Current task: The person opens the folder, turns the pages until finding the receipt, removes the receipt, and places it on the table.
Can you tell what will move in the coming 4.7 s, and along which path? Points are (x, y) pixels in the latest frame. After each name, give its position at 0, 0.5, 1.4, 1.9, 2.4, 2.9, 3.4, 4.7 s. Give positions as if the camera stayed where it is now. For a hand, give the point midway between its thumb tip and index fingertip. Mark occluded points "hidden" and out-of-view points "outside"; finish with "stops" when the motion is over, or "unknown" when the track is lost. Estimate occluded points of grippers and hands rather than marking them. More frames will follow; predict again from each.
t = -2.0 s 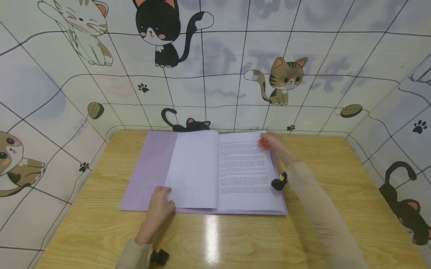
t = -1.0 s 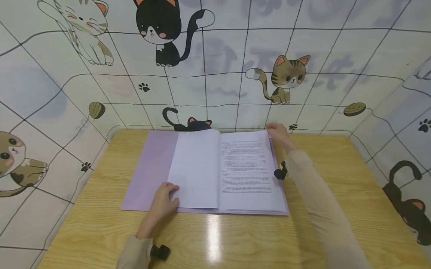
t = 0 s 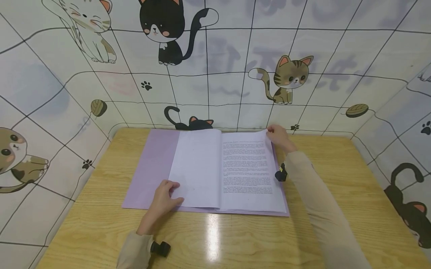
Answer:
white printed page: (251, 170) (250, 168) (249, 166) (249, 164) (248, 163) (246, 161) (244, 160) (238, 158)
left hand: (183, 194) (183, 194) (183, 194) (183, 194) (183, 194) (183, 193) (187, 189) (237, 187)
right hand: (270, 132) (266, 134) (265, 140) (265, 144) (263, 144) (261, 143) (255, 138) (242, 133)

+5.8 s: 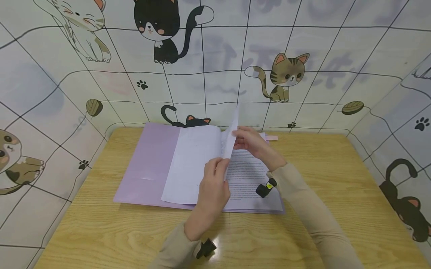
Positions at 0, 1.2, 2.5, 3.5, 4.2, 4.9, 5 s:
white printed page: (228, 149) (200, 160) (196, 166) stops
left hand: (227, 170) (178, 175) (173, 189) (175, 189) (183, 187) stops
right hand: (234, 133) (242, 136) (258, 132) (265, 125) (264, 125) (268, 128) (268, 128)

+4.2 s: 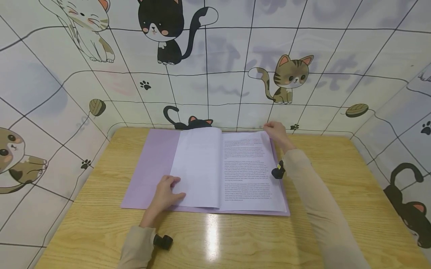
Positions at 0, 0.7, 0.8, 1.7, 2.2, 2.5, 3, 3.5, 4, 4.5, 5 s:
white printed page: (251, 170) (251, 170) (251, 171) (249, 167) (248, 165) (248, 164) (245, 162) (241, 160) (237, 159) (233, 157) (228, 157)
left hand: (185, 188) (184, 188) (184, 188) (184, 188) (184, 188) (185, 188) (185, 188) (185, 188) (185, 186) (192, 185) (206, 189)
right hand: (267, 127) (271, 130) (271, 130) (270, 133) (267, 137) (264, 139) (255, 142) (248, 143) (241, 141) (235, 140) (229, 139)

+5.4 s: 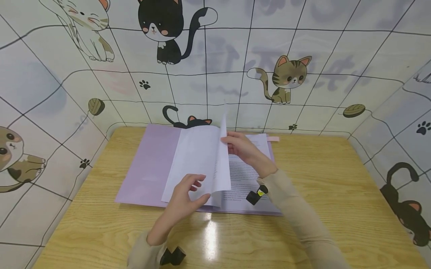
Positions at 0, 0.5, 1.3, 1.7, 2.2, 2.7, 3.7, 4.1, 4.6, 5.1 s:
white printed page: (222, 157) (218, 158) (208, 162) (202, 161) (198, 163) (196, 165) stops
left hand: (209, 188) (212, 186) (198, 179) (188, 180) (180, 184) (175, 186) (173, 186) (176, 187) (181, 187) (182, 186)
right hand: (223, 138) (218, 139) (215, 143) (219, 145) (228, 146) (239, 145) (259, 136) (267, 132) (271, 130) (269, 129)

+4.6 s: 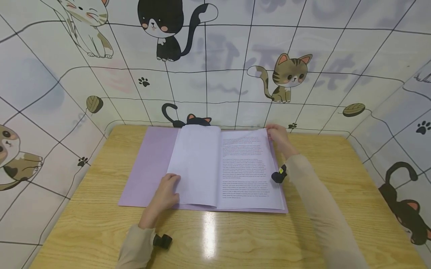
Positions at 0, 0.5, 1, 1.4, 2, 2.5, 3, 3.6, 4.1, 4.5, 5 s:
white printed page: (249, 169) (249, 168) (247, 164) (246, 161) (241, 159) (238, 158) (232, 156) (226, 155) (220, 156) (213, 157) (207, 159)
left hand: (180, 186) (181, 185) (181, 185) (181, 185) (181, 185) (181, 185) (182, 184) (192, 180) (206, 177) (215, 166) (203, 167)
right hand: (270, 129) (269, 128) (266, 128) (262, 131) (255, 137) (248, 141) (237, 138) (228, 136) (220, 135) (214, 138) (208, 141)

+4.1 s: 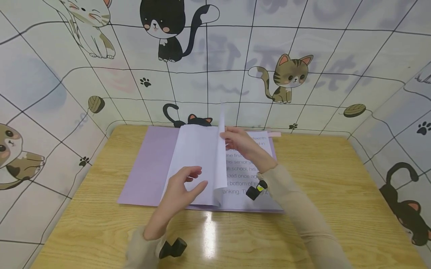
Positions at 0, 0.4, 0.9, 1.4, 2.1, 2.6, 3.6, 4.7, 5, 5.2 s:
white printed page: (221, 156) (214, 157) (208, 159) (202, 160) (195, 163) stops
left hand: (207, 177) (216, 166) (204, 167) (186, 167) (171, 175) (171, 180) (179, 185) stops
right hand: (221, 135) (216, 139) (209, 141) (207, 141) (224, 143) (236, 140) (258, 134) (270, 126) (273, 125) (276, 124)

